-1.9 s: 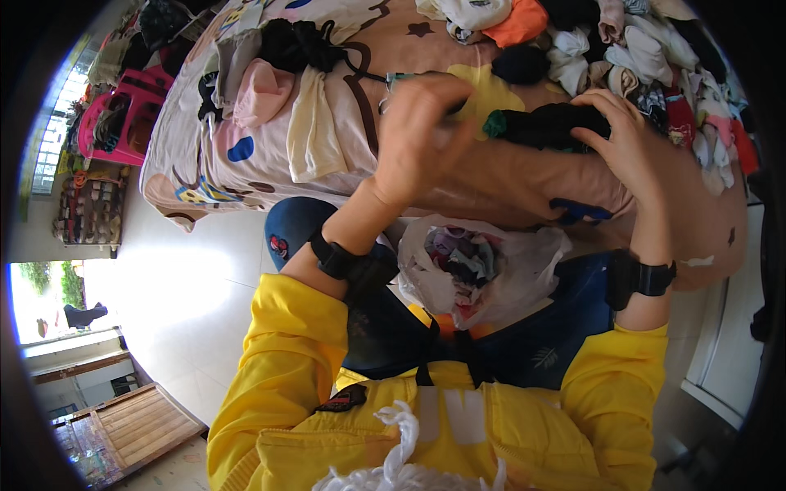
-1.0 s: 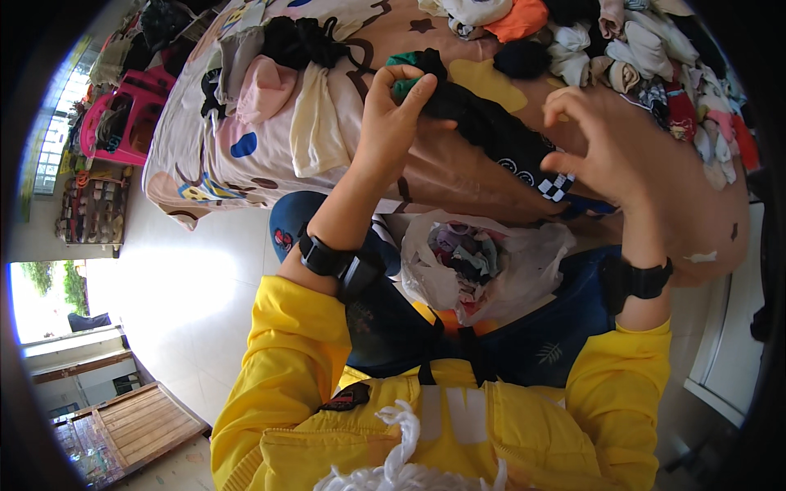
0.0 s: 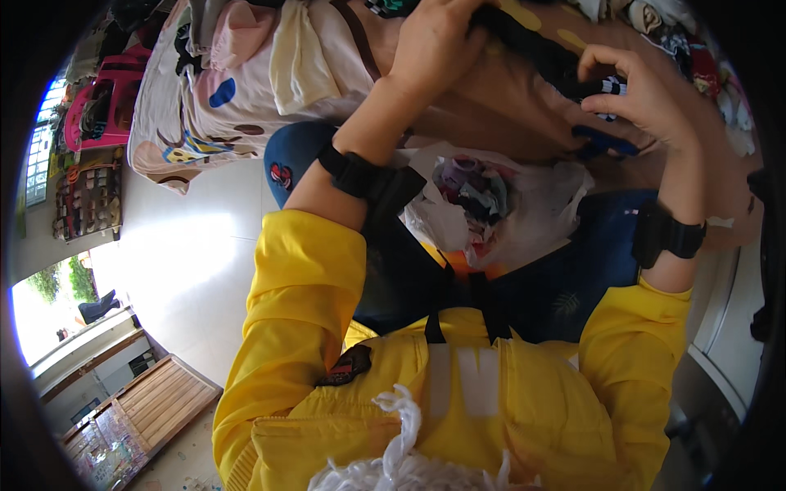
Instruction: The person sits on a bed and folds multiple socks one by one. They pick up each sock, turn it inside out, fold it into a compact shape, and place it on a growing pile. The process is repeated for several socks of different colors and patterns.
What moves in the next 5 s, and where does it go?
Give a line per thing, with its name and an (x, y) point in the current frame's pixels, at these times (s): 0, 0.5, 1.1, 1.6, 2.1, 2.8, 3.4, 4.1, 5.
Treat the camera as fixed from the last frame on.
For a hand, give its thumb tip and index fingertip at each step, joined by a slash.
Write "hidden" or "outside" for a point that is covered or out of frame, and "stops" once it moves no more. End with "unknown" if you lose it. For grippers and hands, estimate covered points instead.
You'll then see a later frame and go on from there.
black smiley sock with green toe and checkered cuff: (540, 54) (560, 57) (542, 46) (545, 48) (539, 45) (551, 52) (513, 33) (527, 29) (527, 29)
left hand: (481, 27)/(494, 1) (514, 76)/(503, 58) (465, 35)/(449, 24) (460, 27)/(455, 17) (457, 26)/(455, 23) (430, 18)/(441, 24) outside (431, 243)/(430, 231) (446, 43)/(468, 39)
right hand: (587, 100)/(584, 80) (644, 34)/outside (617, 42)/(621, 25) (623, 33)/(619, 27) (603, 39)/(609, 29) (653, 35)/(645, 18) (496, 192)/(492, 189) (492, 224)/(494, 218) (517, 87)/(513, 35)

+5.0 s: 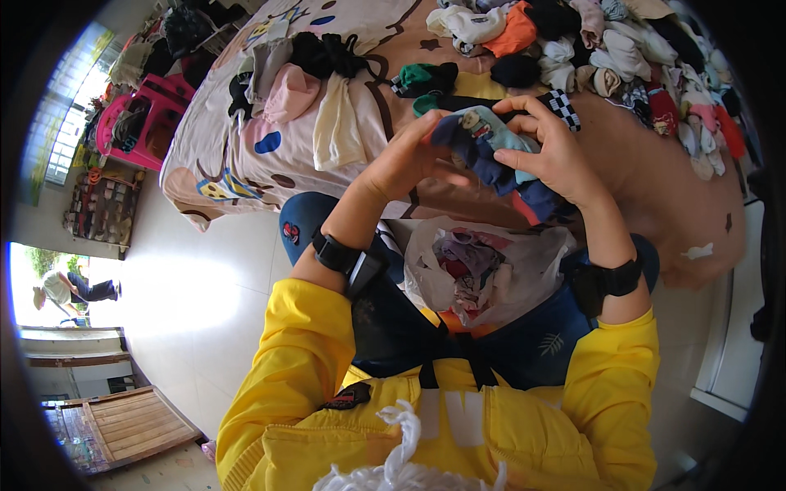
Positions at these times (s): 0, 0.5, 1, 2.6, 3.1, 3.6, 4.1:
blue bear sock with red cuff: (494, 150) (481, 147) (457, 138) (563, 158) (467, 148) (501, 176) (503, 141)
blue bear sock with red cuff: (501, 162) (500, 177) (496, 172) (490, 123) (508, 120) (508, 120) (501, 145)
left hand: (448, 125)/(465, 122) (423, 107)/(405, 98) (439, 123)/(436, 105) (425, 99)/(439, 95) (438, 113)/(448, 118) (459, 150)/(452, 121) (421, 110)/(419, 99)
right hand: (499, 157)/(497, 117) (501, 137)/(496, 139) (496, 139)/(485, 135) (583, 151)/(600, 132) (478, 131)/(481, 99) (480, 139)/(480, 143) (570, 154)/(570, 145)

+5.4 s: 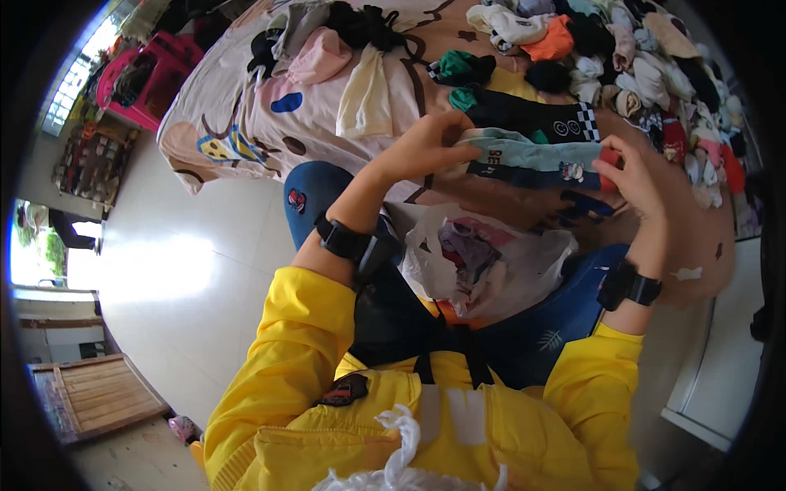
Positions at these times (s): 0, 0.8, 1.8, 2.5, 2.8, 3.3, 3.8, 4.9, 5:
black smiley sock with green toe and checkered cuff: (463, 69) (500, 51) (614, 59) (534, 102) (530, 107) (532, 111) (532, 111) (532, 113) (533, 120)
blue bear sock with red cuff: (534, 160) (531, 155) (544, 159) (535, 179) (540, 184) (530, 176) (540, 195) (477, 273) (477, 273)
blue bear sock with red cuff: (534, 163) (537, 159) (550, 163) (542, 183) (544, 187) (532, 180) (541, 198) hidden hidden
left hand: (476, 159)/(473, 143) (501, 151)/(495, 130) (505, 155)/(502, 129) (505, 164)/(516, 170) (508, 164)/(510, 164) (481, 168)/(485, 143) (469, 177)/(472, 169) (479, 97)/(472, 81) (469, 101)/(467, 88)
right hand: (593, 165)/(596, 149) (536, 51)/(522, 39) (633, 8)/outside (593, 94)/(593, 88) (587, 117)/(588, 111) (580, 181)/(585, 157) (609, 193)/(607, 176) (581, 128)/(590, 113) (592, 134)/(601, 118)

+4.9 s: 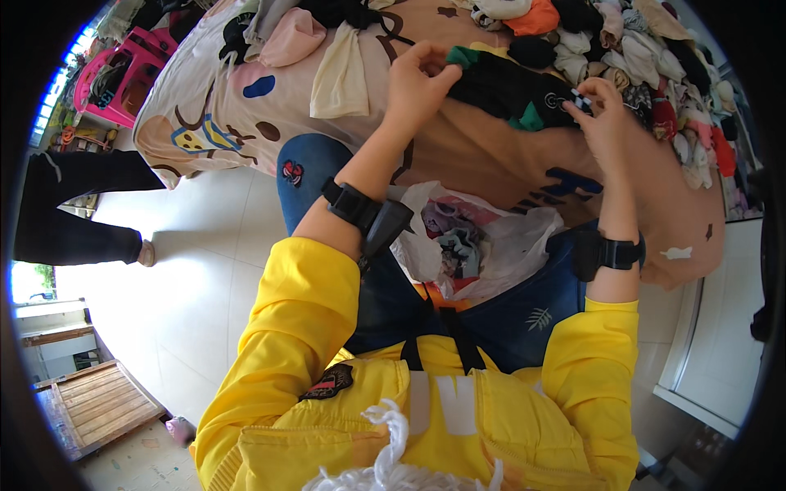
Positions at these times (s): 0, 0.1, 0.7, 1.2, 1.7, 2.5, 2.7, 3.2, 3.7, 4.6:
black smiley sock with green toe and checkered cuff: (494, 98) (494, 98) (494, 98) (494, 98) (508, 103) (536, 114) (539, 119) (516, 100) (513, 104) (514, 79)
black smiley sock with green toe and checkered cuff: (516, 88) (518, 95) (521, 159) (539, 128) (519, 106) (535, 110) (538, 115) (514, 103) (510, 107) (510, 78)
left hand: (460, 72)/(452, 57) (450, 76)/(447, 63) (437, 157)/(457, 148) (479, 122)/(473, 115) (465, 75)/(454, 63) (452, 71)/(464, 81) (462, 86)/(466, 88) (431, 92)/(439, 78) (441, 119)/(446, 68) (404, 50)/(405, 58)
right hand: (568, 104)/(577, 89) (579, 110)/(588, 94) (580, 159)/(564, 141) (600, 126)/(596, 114) (574, 120)/(586, 106) (609, 98)/(599, 90) (610, 100)/(598, 98) (585, 146)/(584, 129) (577, 156)/(577, 109) (610, 99)/(601, 99)

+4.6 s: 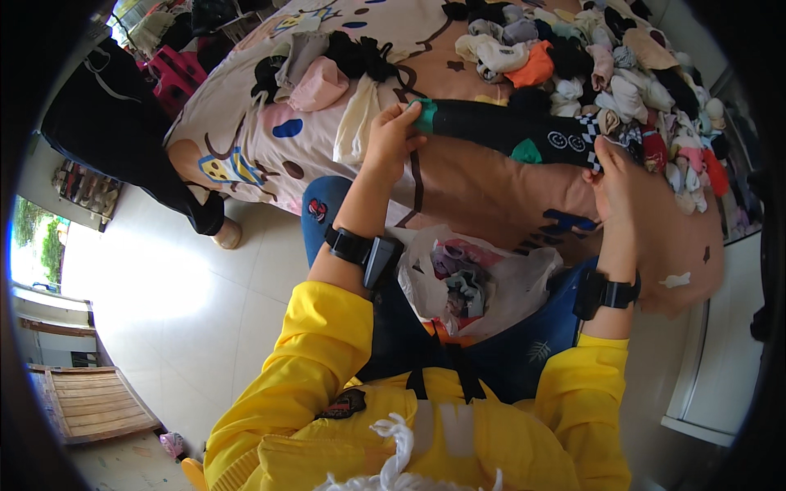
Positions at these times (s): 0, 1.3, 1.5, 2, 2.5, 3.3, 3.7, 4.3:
black smiley sock with green toe and checkered cuff: (510, 130) (496, 145) stops
black smiley sock with green toe and checkered cuff: (510, 128) (497, 140) (495, 140) (501, 144) (515, 204) (500, 137) stops
left hand: (417, 103)/(418, 110) (441, 121)/(421, 97) (440, 122)/(421, 99) (453, 140)/(444, 95) (462, 177)/(460, 167) (416, 102)/(423, 103) (422, 112)/(415, 108) (426, 116)/(416, 108)
right hand: (601, 139)/(593, 141) (548, 163)/(550, 134) (547, 164)/(549, 140) (549, 174)/(548, 168) (572, 178)/(566, 164) (570, 143)/(571, 135) (579, 145)/(573, 141) (569, 147)/(568, 140)

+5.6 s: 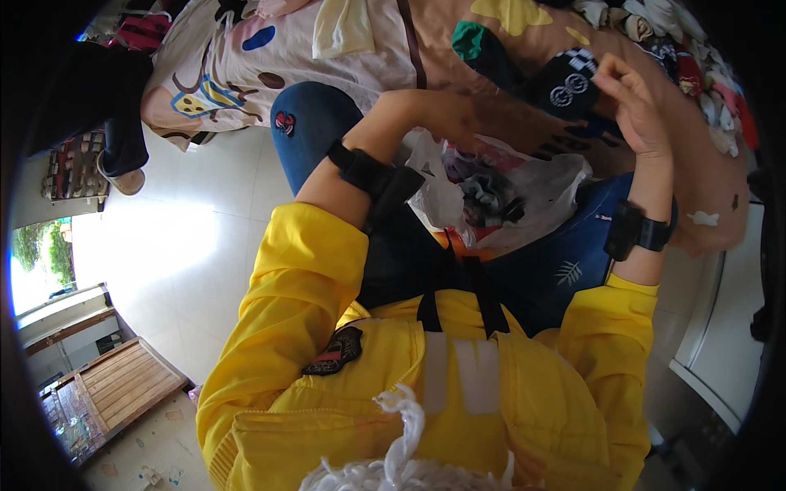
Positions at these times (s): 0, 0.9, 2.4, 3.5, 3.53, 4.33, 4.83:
black smiley sock with green toe and checkered cuff: (531, 83) (494, 200) (489, 182) stops
black smiley sock with green toe and checkered cuff: (531, 81) (494, 198) (489, 178) stops
orange sock: outside outside outside outside outside (513, 4) outside
left hand: (474, 149)/(463, 146) (459, 187)/(452, 182) (508, 15)/(502, 4) outside outside (503, 7)/outside outside
right hand: (602, 79)/(606, 86) (499, 197)/(500, 186) outside (530, 21)/outside (537, 13)/outside (522, 23)/(517, 21) outside

